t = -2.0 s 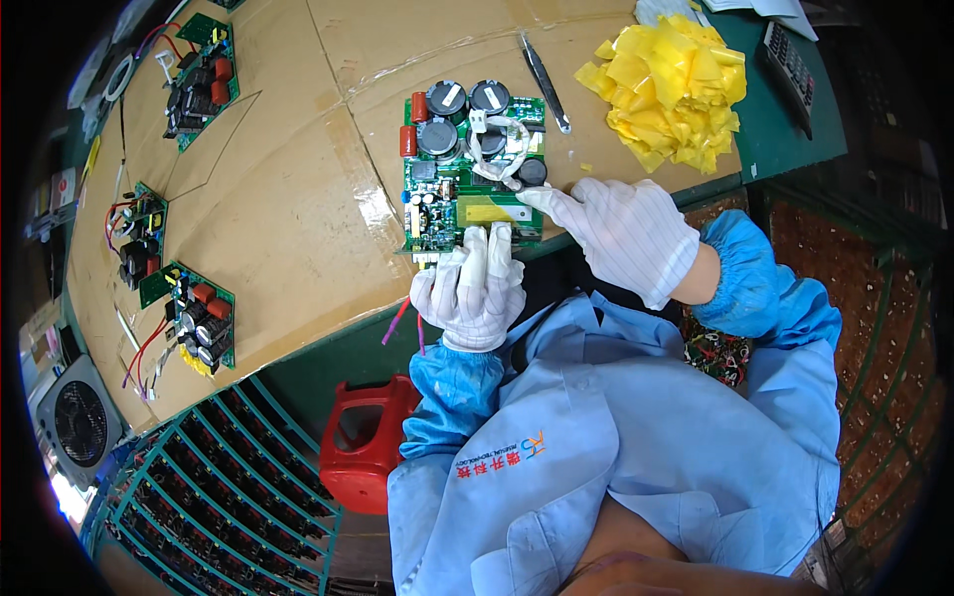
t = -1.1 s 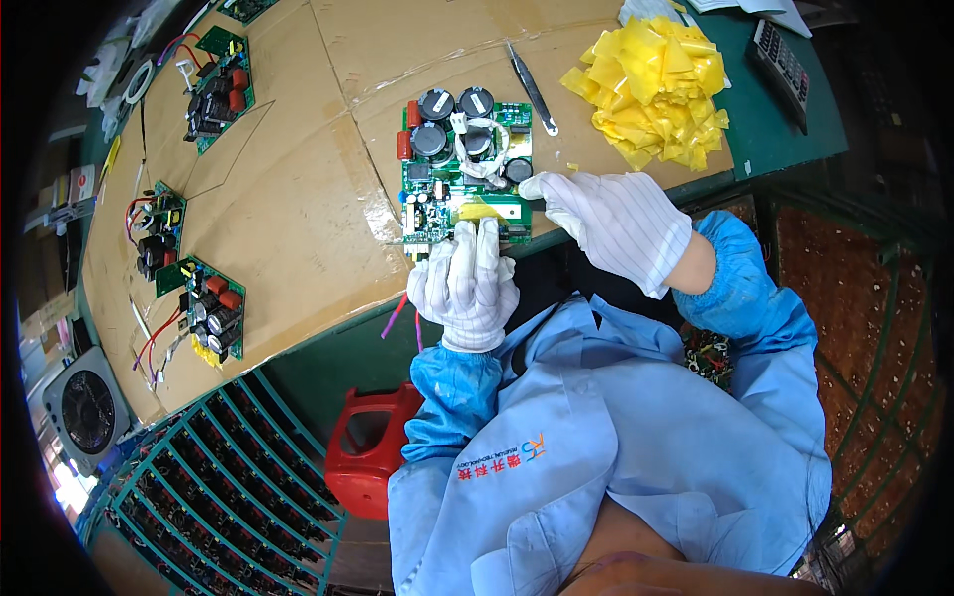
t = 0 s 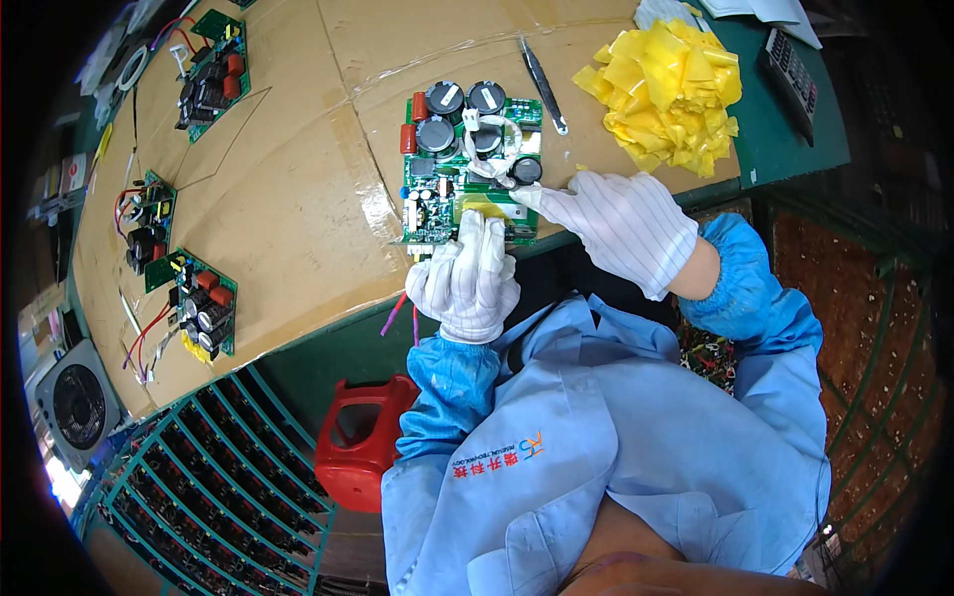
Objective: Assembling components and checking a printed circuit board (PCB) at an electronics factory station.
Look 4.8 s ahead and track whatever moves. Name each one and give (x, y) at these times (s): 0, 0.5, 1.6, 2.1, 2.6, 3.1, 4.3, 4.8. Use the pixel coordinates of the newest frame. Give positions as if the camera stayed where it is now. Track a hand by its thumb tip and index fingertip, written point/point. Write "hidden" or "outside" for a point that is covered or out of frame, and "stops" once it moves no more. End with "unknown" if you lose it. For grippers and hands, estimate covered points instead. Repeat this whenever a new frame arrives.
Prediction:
small dark scraper blade: hidden hidden hidden (565, 204) (526, 217) hidden (555, 208) (566, 209)
left hand: (505, 253)/(495, 223) (502, 253)/(494, 221) (507, 267)/(492, 233) (479, 277)/(441, 210) (495, 255)/(478, 212) (496, 255)/(476, 217) (472, 221)/(501, 225) (472, 208)/(479, 213)
right hand: (582, 214)/(528, 188) (586, 205)/(549, 181) (692, 133)/(671, 99) (597, 203)/(586, 185) (545, 222)/(558, 205) (521, 225)/(536, 210) (584, 223)/(587, 198) (592, 224)/(595, 199)

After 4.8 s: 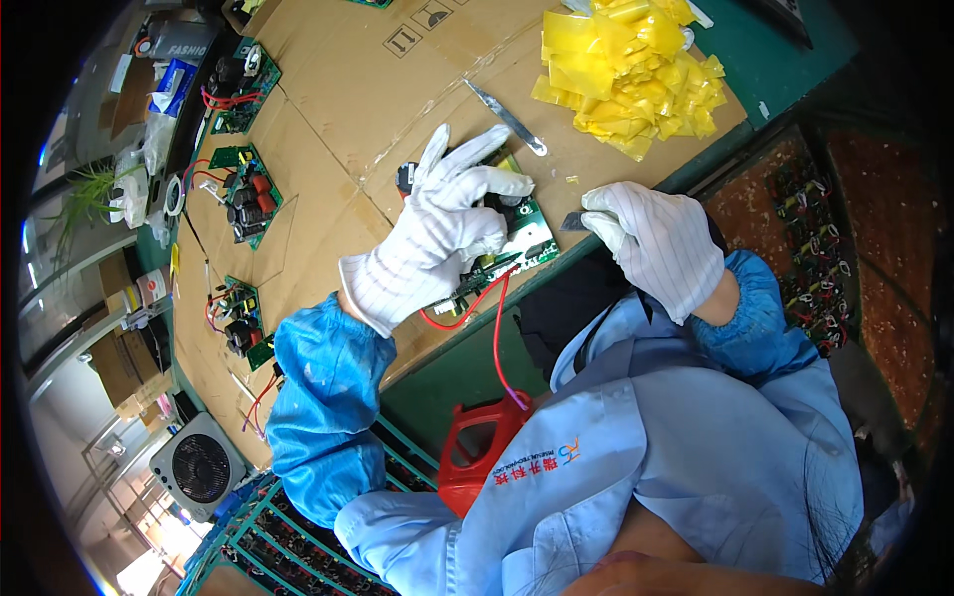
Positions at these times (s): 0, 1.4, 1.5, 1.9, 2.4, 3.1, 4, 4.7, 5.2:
green circuit board with capacitors and red wires: (484, 221) (484, 221) (484, 221) (484, 221) (478, 202) (488, 230) (490, 233) (494, 232) (402, 236)
small dark scraper blade: (575, 221) (633, 209) (639, 197) (662, 191) (591, 167) hidden hidden hidden (683, 114)
strip of yellow tape: hidden (473, 148) (510, 64) hidden hidden hidden hidden hidden hidden
left hand: (489, 248)/(492, 253) (487, 162)/(488, 146) (528, 95)/(522, 70) (479, 8)/outside (569, 278)/(566, 239) (559, 259)/(499, 208) (521, 265)/(491, 213) (559, 323)/(544, 291) (390, 280)/(376, 267)
right hand: (607, 226)/(598, 202) (653, 216)/(656, 192) (658, 213)/(659, 184) (680, 210)/(677, 177) (624, 196)/(607, 164) (577, 230)/(540, 201) (580, 211)/(528, 200) (685, 112)/(669, 51) (689, 123)/(686, 61)

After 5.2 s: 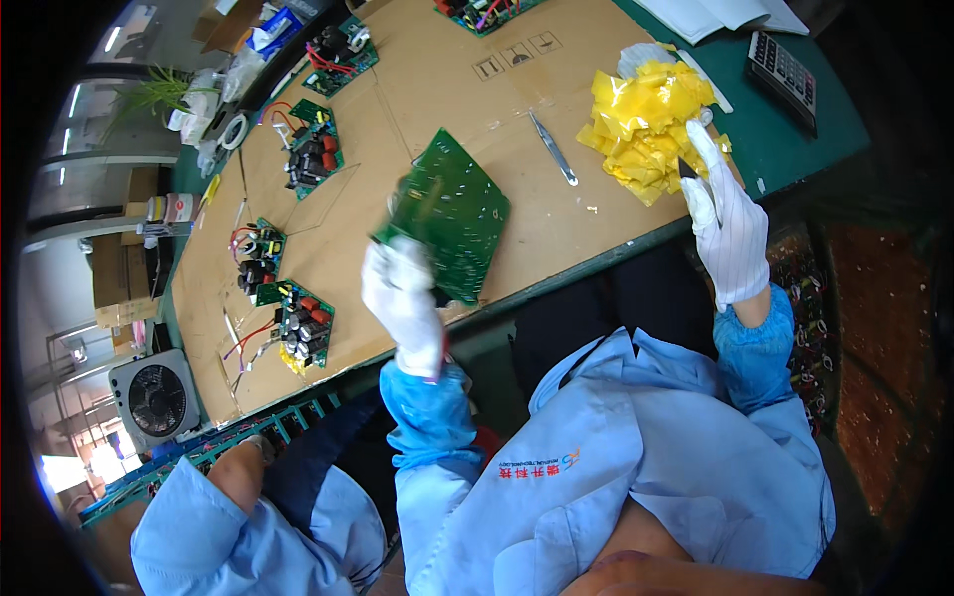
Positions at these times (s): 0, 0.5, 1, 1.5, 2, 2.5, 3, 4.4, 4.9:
green circuit board with capacitors and red wires: (447, 216) (330, 229) (325, 244) stops
small dark scraper blade: (687, 170) (696, 177) (683, 180) (678, 195) (676, 199) (676, 246) (555, 250) (457, 254) (452, 240)
green circuit board with yellow tape and white coil: (474, 12) (474, 12) (474, 12) (474, 12) (461, 4) (457, 123) (484, 240) (508, 256) (510, 259)
green circuit board with yellow tape and white coil: outside outside outside outside outside (454, 8) (445, 140) stops
left hand: (427, 246)/(417, 236) (321, 240)/(316, 247) (354, 288)/(335, 275) (464, 42)/(457, 9) outside (362, 29)/(382, 26) (395, 187)/(409, 172) (421, 199)/(424, 175) (415, 196)/(415, 176)
right hand: (691, 178)/(696, 129) (697, 184)/(702, 138) (684, 189)/(693, 142) (674, 205)/(688, 153) (672, 215)/(685, 160) (669, 259)/(680, 201) (569, 261)/(558, 217) (478, 259)/(451, 245) (461, 244)/(439, 232)

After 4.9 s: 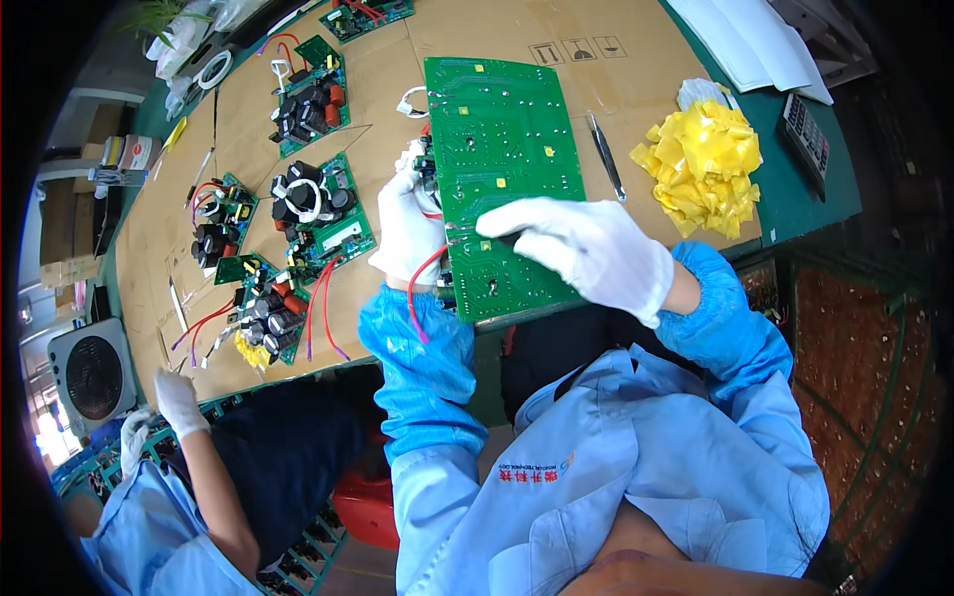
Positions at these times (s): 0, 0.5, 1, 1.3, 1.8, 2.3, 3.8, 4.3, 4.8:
small dark scraper blade: (508, 238) (505, 253) (532, 184) (519, 191) (547, 144) (562, 163) (486, 112) stops
green circuit board with yellow tape and white coil: (517, 259) (517, 256) (522, 254) (521, 253) (518, 255) (511, 255) (523, 243) stops
left hand: (431, 173)/(436, 149) (415, 165)/(428, 145) (433, 172)/(442, 150) (444, 177)/(442, 152) (415, 165)/(436, 147) (407, 166)/(421, 145) (411, 159)/(419, 141) (422, 161)/(431, 136) (430, 163)/(434, 138)
right hand: (519, 246)/(492, 225) (523, 264)/(493, 240) (545, 197)/(518, 174) (538, 198)/(514, 178) (556, 159)/(528, 137) (576, 175)/(556, 151) (490, 118)/(472, 110) (497, 111)/(477, 102) (493, 111)/(474, 102)

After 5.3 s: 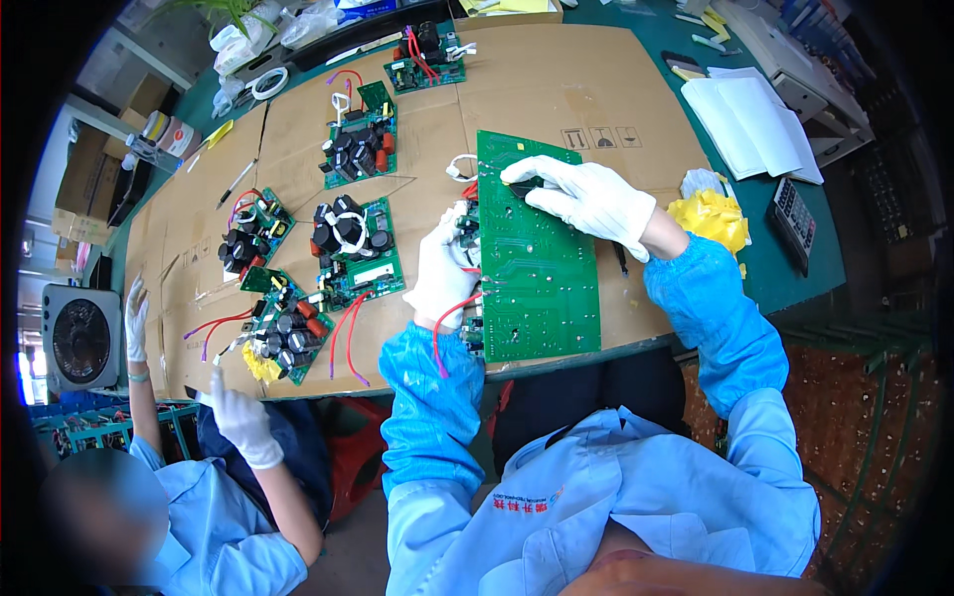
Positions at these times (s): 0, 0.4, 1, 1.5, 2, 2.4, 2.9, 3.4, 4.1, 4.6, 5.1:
small dark scraper blade: (523, 188) (522, 188) (526, 170) (539, 155) (634, 181) (719, 214) (719, 289) hidden hidden hidden hidden
green circuit board with yellow tape and white coil: (540, 304) (537, 306) (538, 304) (540, 304) (540, 299) (524, 293) (491, 314) (514, 333) (518, 325) (467, 327) (467, 326)
green circuit board with yellow tape and white coil: (531, 186) (528, 188) (528, 189) (532, 188) (528, 187) (517, 185) (521, 198) (565, 231) (567, 239) (560, 283) (554, 287)
left hand: (468, 227)/(474, 204) (461, 227)/(472, 206) (458, 222)/(468, 204) (474, 232)/(472, 205) (457, 219)/(467, 203) (452, 225)/(466, 208) (516, 167)/(509, 185) (577, 232)/(553, 228) (567, 383)/(569, 349) (465, 401)/(474, 378) (524, 402)/(519, 368)
right hand: (529, 198)/(513, 183) (528, 201)/(509, 187) (533, 174)/(513, 161) (539, 162)/(522, 148) (543, 138)/(528, 126) (709, 231)/(708, 197) (718, 299)/(726, 262) (605, 250)/(624, 219) (638, 319)/(642, 280) (639, 325)/(641, 303) (619, 345)/(630, 312)

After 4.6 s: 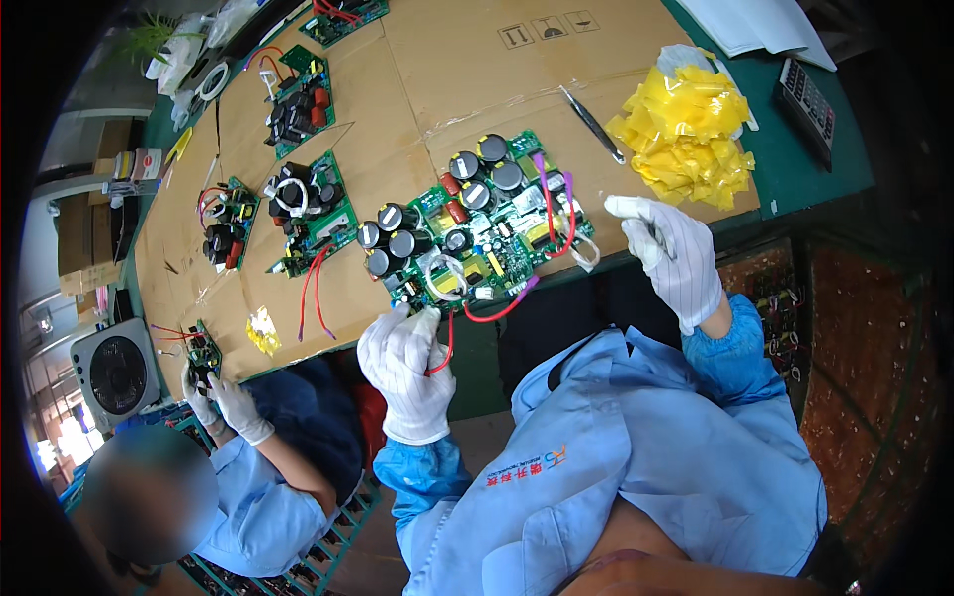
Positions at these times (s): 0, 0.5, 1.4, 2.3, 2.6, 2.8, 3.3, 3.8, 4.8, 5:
small dark scraper blade: hidden hidden hidden hidden outside hidden hidden hidden (552, 292) (551, 298)
green circuit board with yellow tape and white coil: (425, 261) (426, 260) (433, 282) (374, 210) (402, 209) (479, 230) (474, 247) (488, 243) (479, 243) (479, 242)
green circuit board with yellow tape and white coil: (522, 194) (515, 200) (534, 233) (439, 122) (485, 50) outside (505, 22) (568, 16) hidden hidden
left hand: (438, 338)/(437, 314) (505, 331)/(486, 296) (482, 316)/(443, 296) (382, 120)/(337, 158) (448, 178)/(389, 207) (519, 267)/(475, 237) (499, 316)/(494, 276) (525, 329)/(528, 312) (511, 309)/(514, 280) (507, 310)/(519, 298)
right hand: (623, 232)/(621, 205) (603, 257)/(612, 217) (613, 294)/(593, 255) (410, 84)/(420, 74) outside outside outside/(554, 0) outside (566, 304)/(546, 269) (571, 309)/(542, 275)

